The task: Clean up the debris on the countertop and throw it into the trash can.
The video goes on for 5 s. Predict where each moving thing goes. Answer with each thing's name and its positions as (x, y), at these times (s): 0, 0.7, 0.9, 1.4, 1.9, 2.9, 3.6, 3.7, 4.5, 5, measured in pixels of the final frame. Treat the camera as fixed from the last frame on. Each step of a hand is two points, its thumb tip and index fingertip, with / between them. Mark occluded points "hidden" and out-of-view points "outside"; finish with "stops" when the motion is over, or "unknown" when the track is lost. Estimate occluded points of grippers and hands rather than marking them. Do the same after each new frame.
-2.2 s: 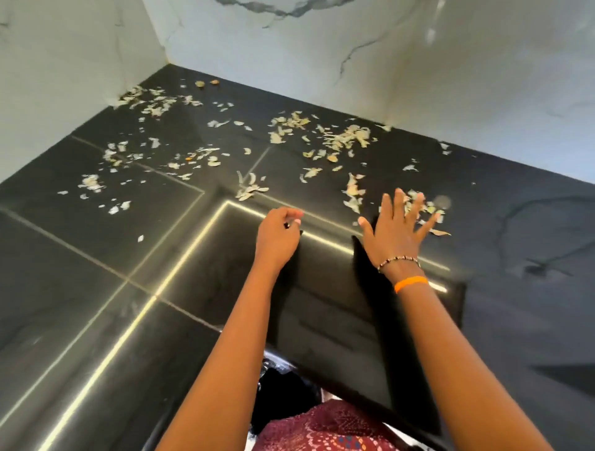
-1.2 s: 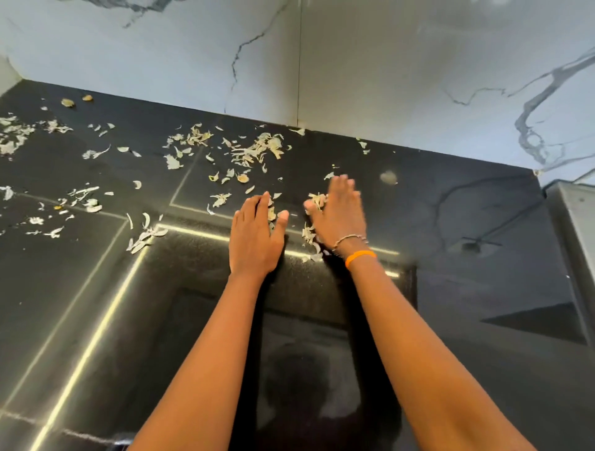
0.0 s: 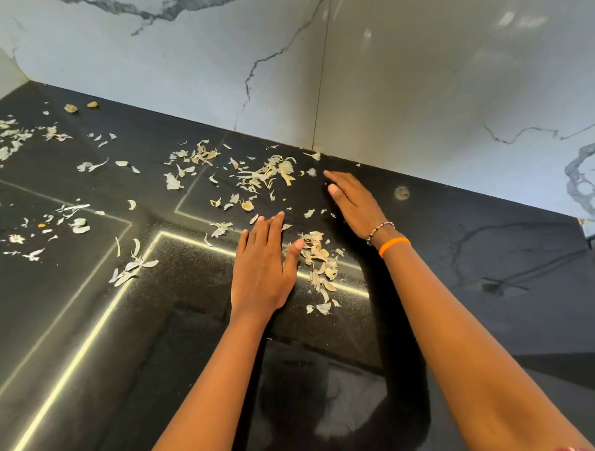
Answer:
small bunch of garlic peels: (321, 265) (321, 265) (321, 265) (321, 265) (321, 265) (292, 285) (306, 265) (306, 265) (294, 256) (297, 246)
large pile of garlic peels: (251, 174) (251, 174) (257, 176) (249, 182) (242, 187) (237, 184) stops
left hand: (298, 239)/(280, 213) (298, 238)/(280, 211) (298, 238)/(280, 211) (297, 237)/(280, 210) (264, 221)/(239, 197) (214, 237)/(249, 230) (225, 246)/(233, 232) (224, 248)/(224, 233) (284, 289)/(266, 220) (286, 260)/(291, 224)
right hand: (330, 186)/(330, 171) (304, 158)/(301, 146) (288, 180)/(281, 170) (320, 169)/(320, 160) (274, 202)/(262, 194) (293, 262)/(312, 230) (327, 291)/(352, 243) (355, 306)/(397, 272) (307, 315)/(338, 239) (293, 277)/(298, 228)

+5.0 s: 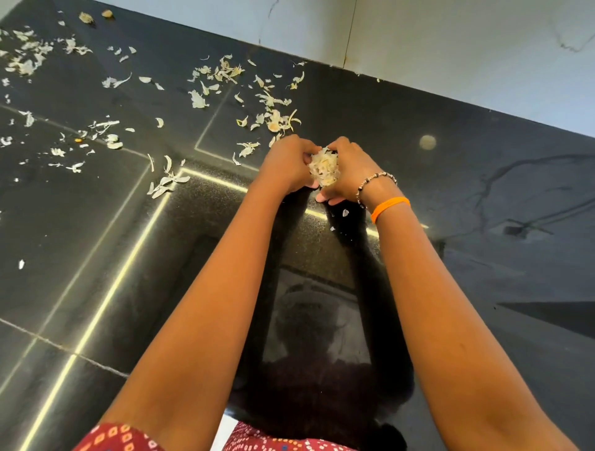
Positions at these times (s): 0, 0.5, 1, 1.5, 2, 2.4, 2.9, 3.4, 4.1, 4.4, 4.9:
small bunch of garlic peels: (324, 167) (327, 168) (331, 168) (305, 195) (268, 277) (229, 425) (243, 431) (263, 382) (265, 369) stops
left hand: (312, 181)/(319, 146) (317, 170)/(315, 168) (323, 174)/(319, 172) (295, 210)/(290, 210) (251, 311)/(249, 307) outside outside (253, 400)/(252, 402) (247, 422)/(246, 435) outside outside
right hand: (319, 197)/(325, 150) (325, 183)/(327, 167) (335, 177)/(333, 171) (309, 213)/(309, 212) (268, 313)/(266, 318) outside outside (269, 399)/(267, 399) (261, 413)/(262, 416) outside outside

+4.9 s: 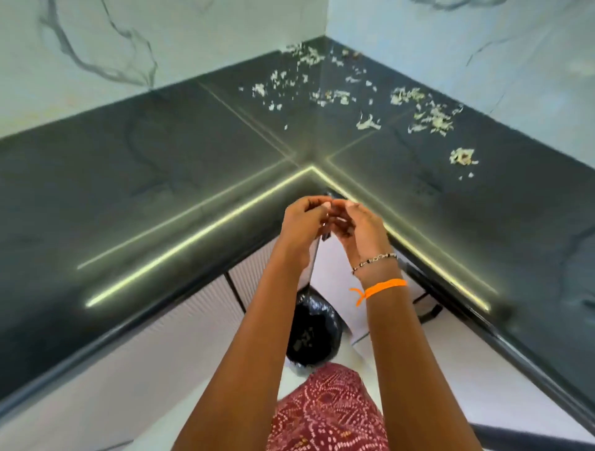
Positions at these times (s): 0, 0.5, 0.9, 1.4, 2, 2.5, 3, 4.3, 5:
large pile of garlic peels: (425, 112) (425, 112) (425, 112) (410, 125) (391, 133) (390, 136) (385, 134) (330, 115) (317, 98)
left hand: (327, 208)/(336, 202) (380, 145)/(391, 139) (376, 138)/(383, 128) (359, 117)/(360, 124) (367, 111)/(363, 122) (367, 112)/(364, 122) (369, 109)/(365, 118) (276, 97)/(270, 104) (273, 84)/(263, 85)
right hand: (343, 205)/(331, 203) (419, 148)/(412, 144) (452, 140)/(474, 146) (461, 125)/(468, 133) (442, 97)/(454, 97) (424, 97)/(433, 94) (374, 87)/(366, 88) (341, 82)/(348, 87) (309, 92)/(312, 85)

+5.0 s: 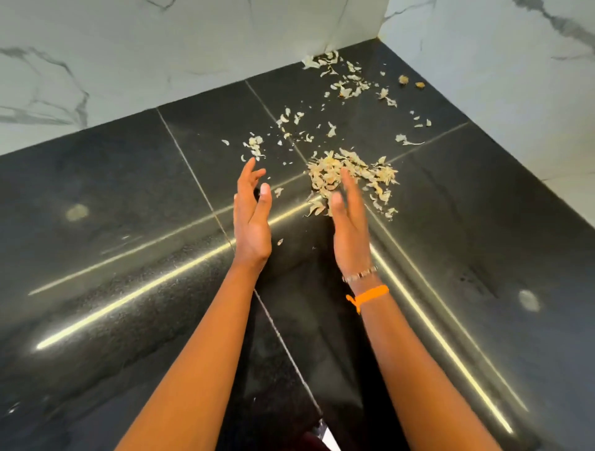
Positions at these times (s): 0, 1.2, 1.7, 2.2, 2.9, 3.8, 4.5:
large pile of garlic peels: (346, 179) (354, 171) (354, 171) (366, 165) (345, 153) stops
left hand: (266, 181)/(255, 159) (175, 165)/(197, 165) (190, 167)/(217, 177) (291, 140)/(294, 135) (321, 148)/(288, 129) (321, 121)/(287, 96) (324, 122)/(286, 98)
right hand: (330, 193)/(339, 170) (241, 162)/(245, 126) (277, 136)/(298, 114) (380, 173)/(414, 171) (367, 114)/(384, 105) (353, 101)/(349, 87) (345, 91)/(330, 87)

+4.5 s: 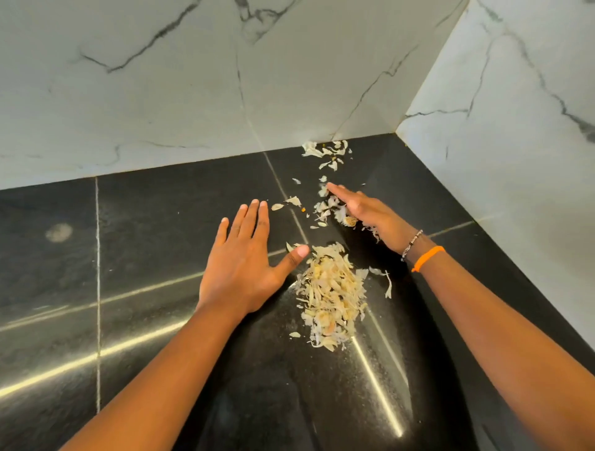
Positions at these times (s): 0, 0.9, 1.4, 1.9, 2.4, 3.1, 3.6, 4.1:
large pile of garlic peels: (331, 295) (331, 295) (331, 295) (331, 295) (331, 295) (331, 295) (331, 297) (300, 441)
left hand: (304, 249)/(264, 197) (301, 248)/(265, 196) (301, 247)/(264, 193) (300, 245)/(257, 191) (298, 248)/(259, 193) (299, 248)/(262, 194) (309, 261)/(283, 208) (303, 402)/(293, 327)
right hand: (344, 203)/(328, 187) (338, 150)/(329, 144) (305, 157)/(293, 149) (291, 174)/(272, 174) (341, 187)/(324, 177) (317, 180)/(320, 168) (359, 235)/(345, 217) (292, 394)/(282, 354)

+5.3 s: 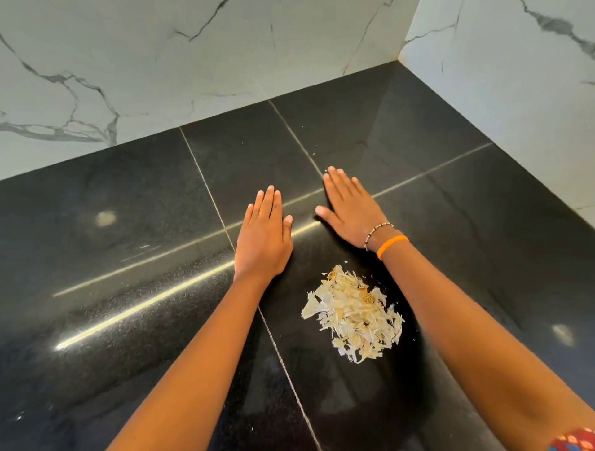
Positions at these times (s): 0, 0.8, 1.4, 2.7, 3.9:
large pile of garlic peels: (354, 314) (354, 314) (354, 314) (362, 322) (366, 320)
left hand: (286, 214)/(274, 187) (289, 210)/(271, 181) (295, 210)/(265, 179) (353, 273)/(346, 243) (318, 271)/(329, 252)
right hand: (317, 203)/(330, 171) (297, 179)/(300, 149) (280, 196)/(282, 163) (380, 252)/(359, 254) (318, 359)/(332, 319)

